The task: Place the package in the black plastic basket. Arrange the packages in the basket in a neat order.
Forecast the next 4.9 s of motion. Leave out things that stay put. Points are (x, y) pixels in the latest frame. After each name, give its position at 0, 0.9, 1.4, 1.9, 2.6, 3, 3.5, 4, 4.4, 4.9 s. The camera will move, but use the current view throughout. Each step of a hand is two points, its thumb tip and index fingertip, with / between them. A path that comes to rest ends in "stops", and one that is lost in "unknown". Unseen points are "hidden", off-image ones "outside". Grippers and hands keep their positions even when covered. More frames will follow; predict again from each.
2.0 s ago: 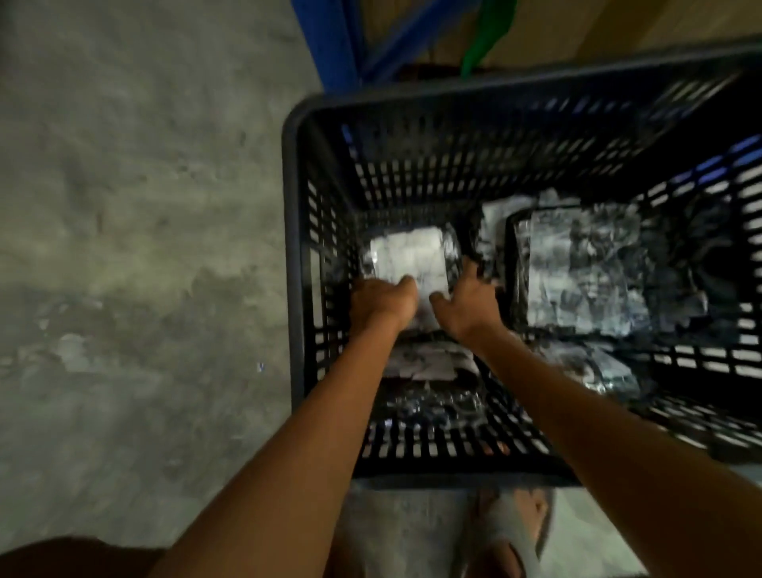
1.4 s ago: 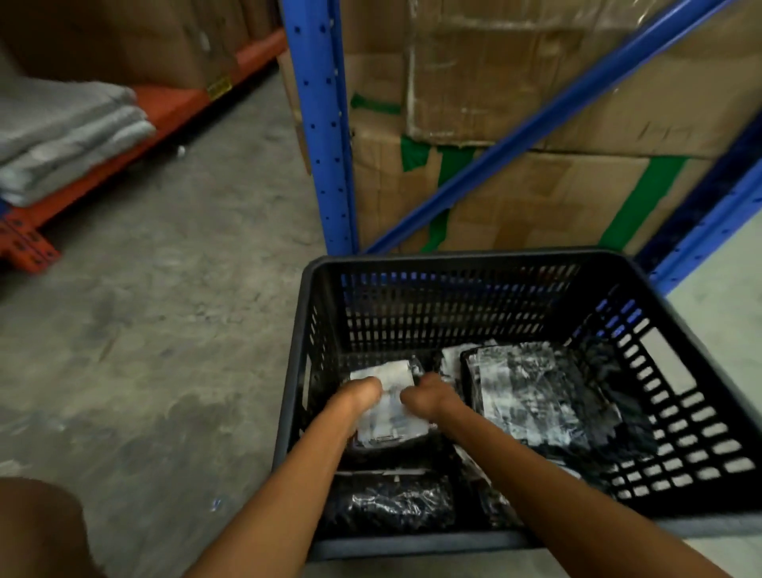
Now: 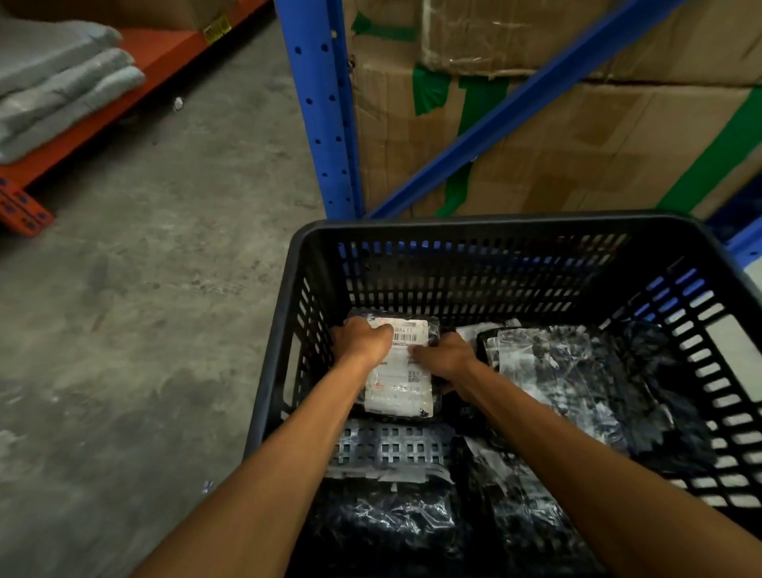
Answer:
black wrapped package with barcode label: (398, 367) (386, 389) (386, 389) (386, 389) (386, 389) (386, 389) hidden hidden hidden hidden
black wrapped package with pale white label: (387, 515) (387, 515) (396, 498) (429, 407) (392, 349) (396, 357) (396, 414) stops
black wrapped package with red-marked label: (557, 381) (557, 381) (557, 381) (557, 381) (557, 381) (557, 381) (557, 381) (541, 375) (537, 343) (417, 358)
left hand: (385, 326)/(368, 325) (357, 458)/(382, 403) (332, 532)/(348, 481) (385, 316)/(378, 323) (361, 325)/(334, 301) (367, 333)/(342, 295) (476, 402)/(522, 341) (476, 418)/(518, 342) (508, 253)/(514, 289) (387, 324)/(390, 323)
right hand: (410, 348)/(415, 356) (477, 466)/(423, 386) (448, 523)/(408, 461) (485, 334)/(461, 357) (413, 333)/(413, 324) (408, 345)/(406, 342) (644, 415)/(579, 361) (615, 411)/(568, 364) (647, 293)/(600, 300) (446, 339)/(444, 324)

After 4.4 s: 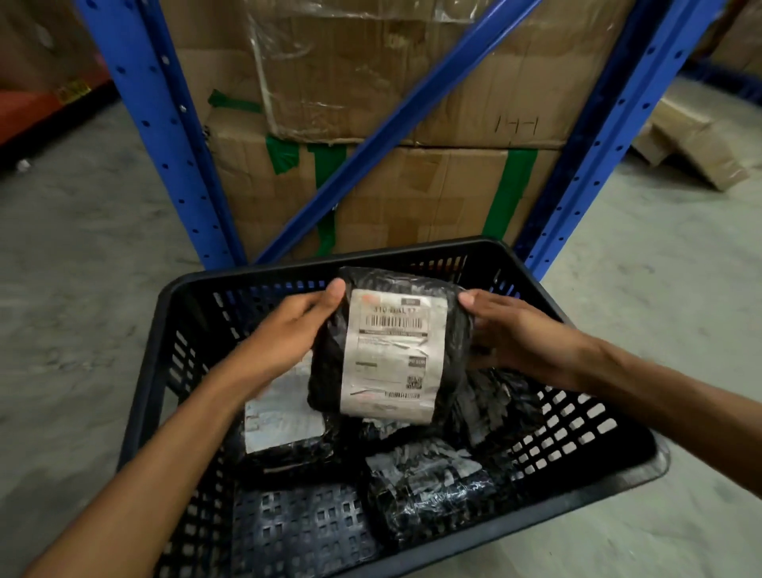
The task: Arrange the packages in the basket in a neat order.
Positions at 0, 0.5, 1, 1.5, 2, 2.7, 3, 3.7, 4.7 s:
black wrapped package with red-marked label: (391, 352) (297, 389) (284, 375) (274, 376) stops
black wrapped package with QR code label: (387, 430) (387, 430) (387, 430) (387, 430) (397, 362) (422, 373) (430, 385) (396, 384) (411, 416)
left hand: (350, 281)/(368, 311) (266, 362)/(271, 361) (256, 365)/(233, 328) (371, 430)/(374, 367) (362, 426)/(371, 371) (394, 298)/(379, 311) (376, 323)/(358, 343) (369, 394)/(329, 363) (420, 525)/(400, 489)
right hand: (457, 298)/(435, 309) (324, 365)/(321, 352) (300, 355)/(317, 321) (443, 416)/(415, 361) (422, 392)/(409, 361) (453, 292)/(434, 300) (443, 345)/(439, 339) (393, 379)/(420, 337) (486, 497)/(434, 459)

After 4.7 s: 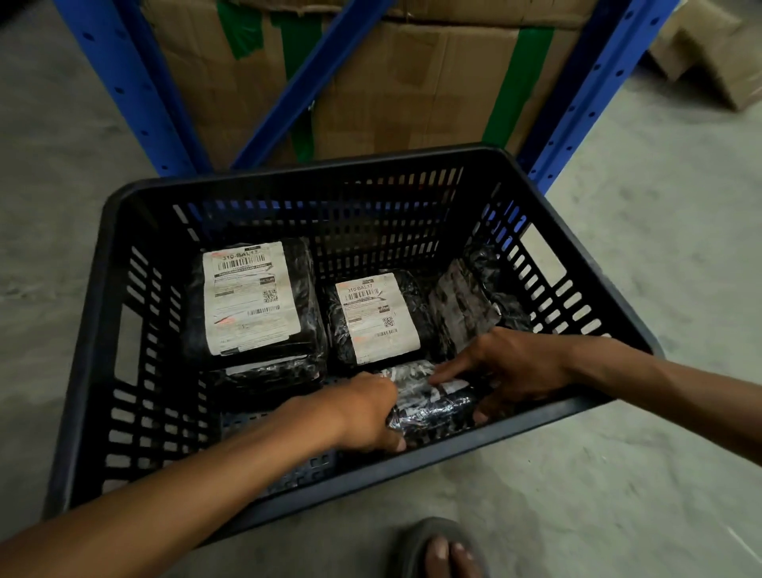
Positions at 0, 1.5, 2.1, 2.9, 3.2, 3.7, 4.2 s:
black wrapped package with smudged label: (426, 399) (383, 279) (404, 270) (404, 270) (404, 270) (404, 270) hidden
black wrapped package with large white label: (476, 304) (476, 304) (468, 307) (477, 314) (467, 313) (426, 309) (403, 300)
left hand: (406, 439)/(387, 407) (358, 286)/(309, 260) (455, 356)/(449, 320) (487, 363)/(475, 358) (427, 289)/(425, 308) (381, 278)/(349, 267) (376, 276)/(333, 254)
right hand: (473, 412)/(421, 379) (396, 275)/(415, 248) (496, 322)/(466, 300) (502, 311)/(464, 311) (497, 249)/(468, 231) (447, 229)/(439, 255) (431, 261)/(417, 256)

